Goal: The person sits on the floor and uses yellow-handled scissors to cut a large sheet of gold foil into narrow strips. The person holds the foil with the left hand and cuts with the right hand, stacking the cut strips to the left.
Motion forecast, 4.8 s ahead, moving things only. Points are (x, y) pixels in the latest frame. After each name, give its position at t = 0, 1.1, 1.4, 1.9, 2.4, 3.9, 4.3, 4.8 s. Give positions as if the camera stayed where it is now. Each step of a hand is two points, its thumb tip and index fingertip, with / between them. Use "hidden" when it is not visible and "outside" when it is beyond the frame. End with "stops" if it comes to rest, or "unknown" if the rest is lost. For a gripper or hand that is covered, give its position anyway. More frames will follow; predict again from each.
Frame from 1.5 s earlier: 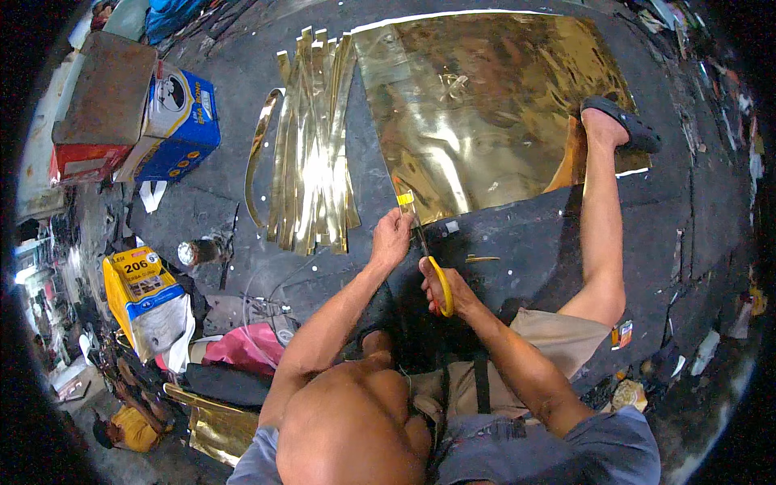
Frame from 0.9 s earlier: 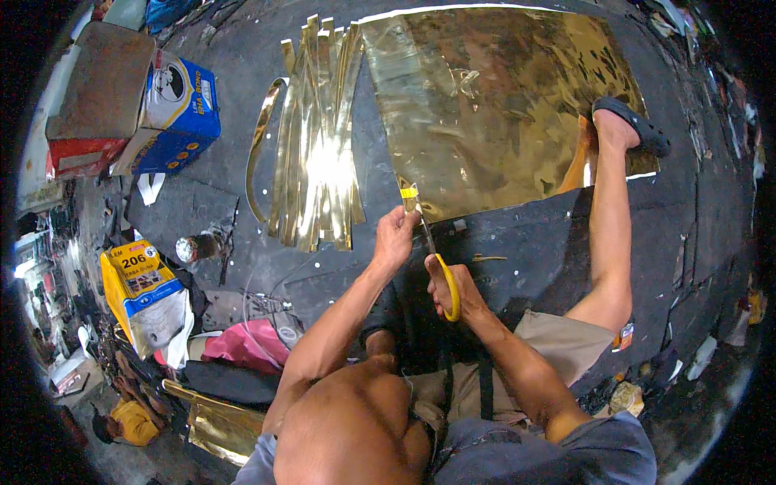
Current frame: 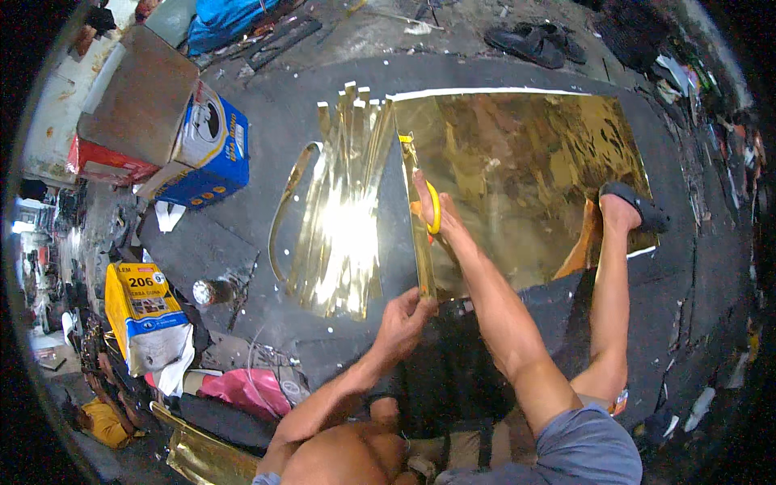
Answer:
yellow and red handled scissors: (422, 188) (424, 110) (476, 228) (452, 367) (456, 336) (425, 167) (422, 123) (423, 115)
large gold foil sheet: (519, 188) (519, 188) (519, 188) (536, 206) (536, 201) (536, 184) stops
narrow gold foil strip: (417, 218) (379, 198) hidden hidden hidden hidden hidden hidden
narrow gold foil strip: hidden hidden hidden hidden hidden (427, 214) (426, 198) (392, 194)
left hand: (432, 297)/(437, 301) (368, 311)/(352, 301) (423, 281)/(410, 266) (438, 267)/(434, 279) (444, 287)/(441, 292) (443, 302)/(447, 307) (442, 312)/(444, 320) (388, 307)/(387, 320)
right hand: (417, 177)/(419, 208) (430, 96)/(424, 130) (485, 212)/(467, 249) (449, 373)/(442, 386) (452, 335)/(451, 363) (421, 148)/(419, 182) (417, 105)/(421, 128) (423, 98)/(421, 139)

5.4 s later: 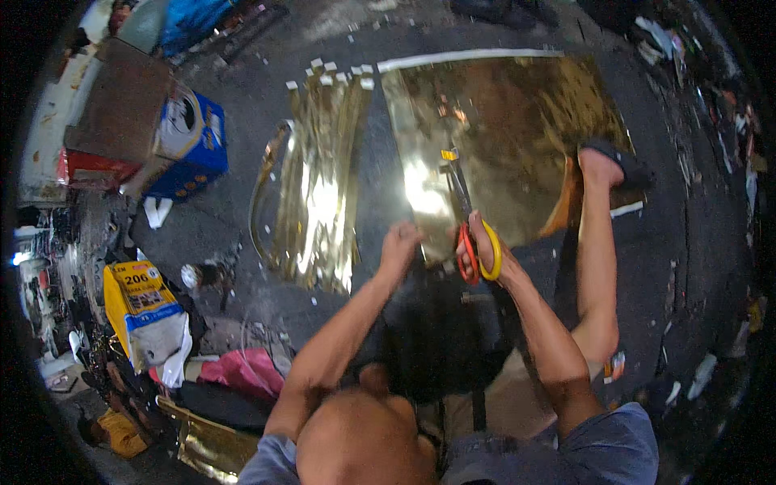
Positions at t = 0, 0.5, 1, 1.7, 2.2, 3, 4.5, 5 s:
yellow and red handled scissors: (468, 224) (455, 321) (454, 296) (451, 286) (437, 225) (407, 84) (468, 307) (465, 294)
large gold foil sheet: (503, 148) (514, 158) (512, 154) (511, 155) (516, 139) (516, 139) (520, 154) (520, 153)
narrow gold foil strip: hidden hidden hidden hidden (421, 207) (412, 152) (364, 170) (364, 170)
left hand: (418, 237)/(409, 225) (425, 227)/(424, 237) (434, 250)/(435, 256) (438, 248)/(445, 252) (437, 249)/(441, 255) (431, 266)/(436, 274) (437, 223)/(437, 235) (444, 249)/(441, 254)
right hand: (483, 210)/(466, 251) (455, 316)/(450, 348) (453, 293)/(450, 322) (448, 278)/(453, 314) (432, 218)/(433, 233) (398, 68)/(405, 105) (469, 301)/(463, 333) (467, 289)/(460, 320)

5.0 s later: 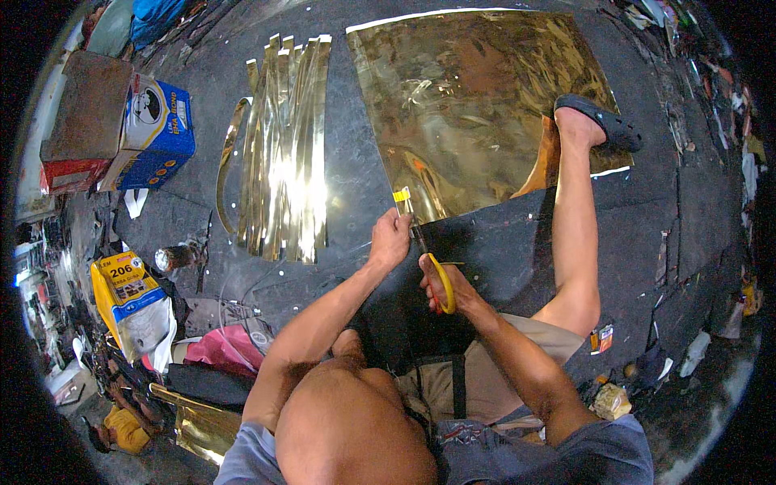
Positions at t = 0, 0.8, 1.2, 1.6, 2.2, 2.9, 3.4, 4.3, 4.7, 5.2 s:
yellow and red handled scissors: (428, 259) (427, 260) (405, 183) (382, 104) (373, 40) (478, 50) (542, 282) (424, 299) (381, 304) (388, 291)
large gold foil sheet: (481, 109) (477, 111) (479, 92) (479, 92) (479, 92) (479, 92) (488, 99) (430, 117) stops
narrow gold foil strip: hidden hidden (389, 167) (380, 138) (372, 116) (315, 130) hidden hidden hidden hidden
left hand: (406, 213)/(405, 220) (408, 219)/(410, 228) (406, 208)/(414, 218) (402, 218)/(409, 226) (394, 236)/(403, 236) (347, 166)/(333, 134) (407, 158)/(380, 152) (360, 208)/(355, 214) stops
right hand: (427, 255)/(426, 287) (418, 255)/(430, 290) (392, 189)/(404, 201) (372, 90)/(380, 125) (369, 29)/(367, 57) (497, 33)/(474, 85) (574, 300)/(514, 311) (430, 293)/(420, 326) (375, 303)/(383, 331) (383, 288)/(384, 318)

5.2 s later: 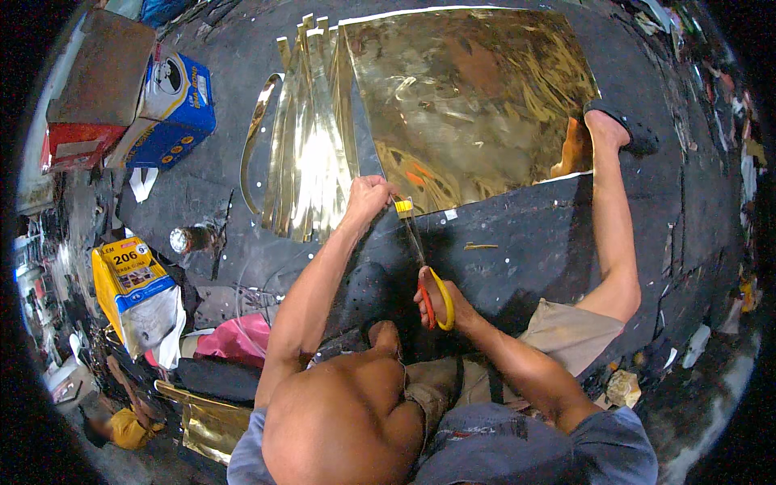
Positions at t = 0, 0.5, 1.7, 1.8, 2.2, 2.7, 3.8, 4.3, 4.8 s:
yellow and red handled scissors: (427, 273) (423, 260) (407, 195) (406, 189) (401, 183) (405, 194) (374, 82) (361, 33) (358, 30)
narrow gold foil strip: hidden hidden (388, 166) (387, 163) (384, 159) (386, 167) (373, 126) (360, 113) (338, 117)
left hand: (393, 187)/(390, 195) (399, 208)/(398, 215) (401, 203)/(402, 215) (401, 201)/(402, 214) (399, 199)/(401, 212) (401, 205)/(405, 220) (397, 216)/(392, 231) (384, 235)/(382, 248) (335, 239)/(334, 256)
right hand: (424, 269)/(420, 301) (416, 259)/(421, 288) (398, 191)/(405, 217) (396, 189)/(404, 212) (394, 180)/(403, 204) (402, 184)/(411, 221) (366, 65)/(372, 100) (355, 15)/(357, 56) (355, 8)/(359, 50)

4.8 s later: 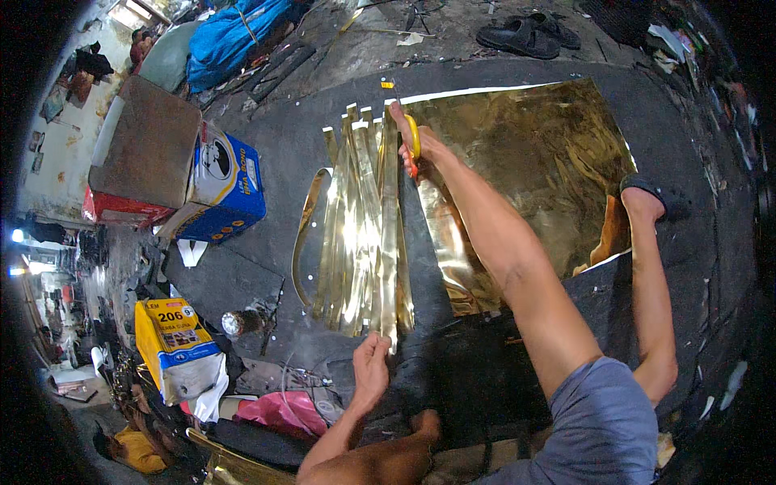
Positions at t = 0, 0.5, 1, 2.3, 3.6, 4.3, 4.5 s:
yellow and red handled scissors: (404, 127) (462, 169) (495, 386) (481, 351) (420, 155) (430, 126) (478, 185)
large gold foil sheet: (521, 187) (521, 187) (527, 201) (525, 205) (536, 190) stops
narrow gold foil strip: hidden hidden hidden hidden (432, 229) (383, 233) hidden
left hand: (385, 339)/(384, 354) (400, 304)/(379, 284) (453, 279)/(451, 289) (461, 304)/(467, 312) (458, 329)/(460, 338) (393, 330)/(386, 325) (418, 311)/(407, 292)
right hand: (399, 106)/(406, 147) (463, 151)/(465, 191) (505, 389)/(486, 403) (476, 348)/(483, 376) (412, 143)/(424, 177) (430, 105)/(430, 148) (487, 161)/(474, 207)

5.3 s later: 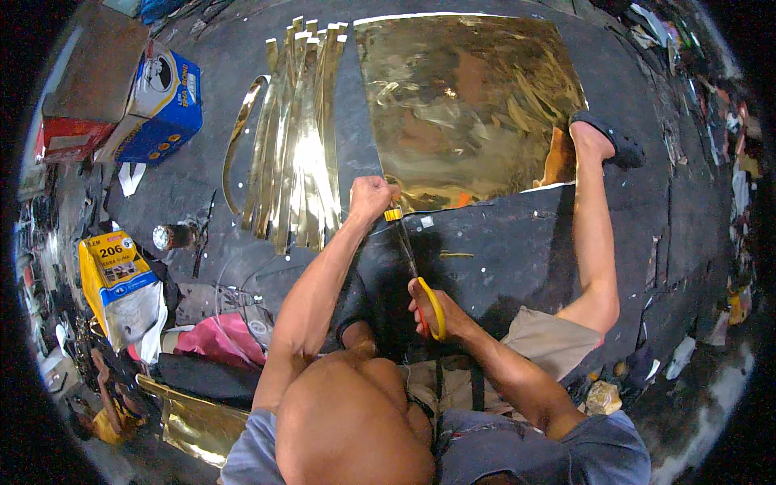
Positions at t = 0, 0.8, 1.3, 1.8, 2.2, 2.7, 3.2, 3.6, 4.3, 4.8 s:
yellow and red handled scissors: (418, 283) (421, 256) (419, 255) (409, 217) (400, 170) (373, 75) (362, 33) (420, 90) (435, 274) (437, 257)
narrow gold foil strip: hidden hidden hidden (390, 184) (386, 163) (376, 132) (354, 124) (330, 125) stops
left hand: (394, 188)/(388, 199) (398, 207)/(397, 217) (401, 209)/(404, 218) (400, 207)/(404, 214) (401, 206)/(405, 216) (397, 219)/(399, 229) (358, 230)/(362, 245) (376, 204)/(365, 198) (403, 189)/(401, 192) (415, 204)/(415, 218)
right hand: (414, 281)/(415, 311) (420, 253)/(419, 286) (412, 254)/(420, 282) (403, 215)/(408, 246) (391, 162)/(395, 180) (364, 57)/(373, 99) (358, 17)/(363, 58) (426, 68)/(414, 111) (438, 270)/(431, 305) (438, 252)/(435, 285)

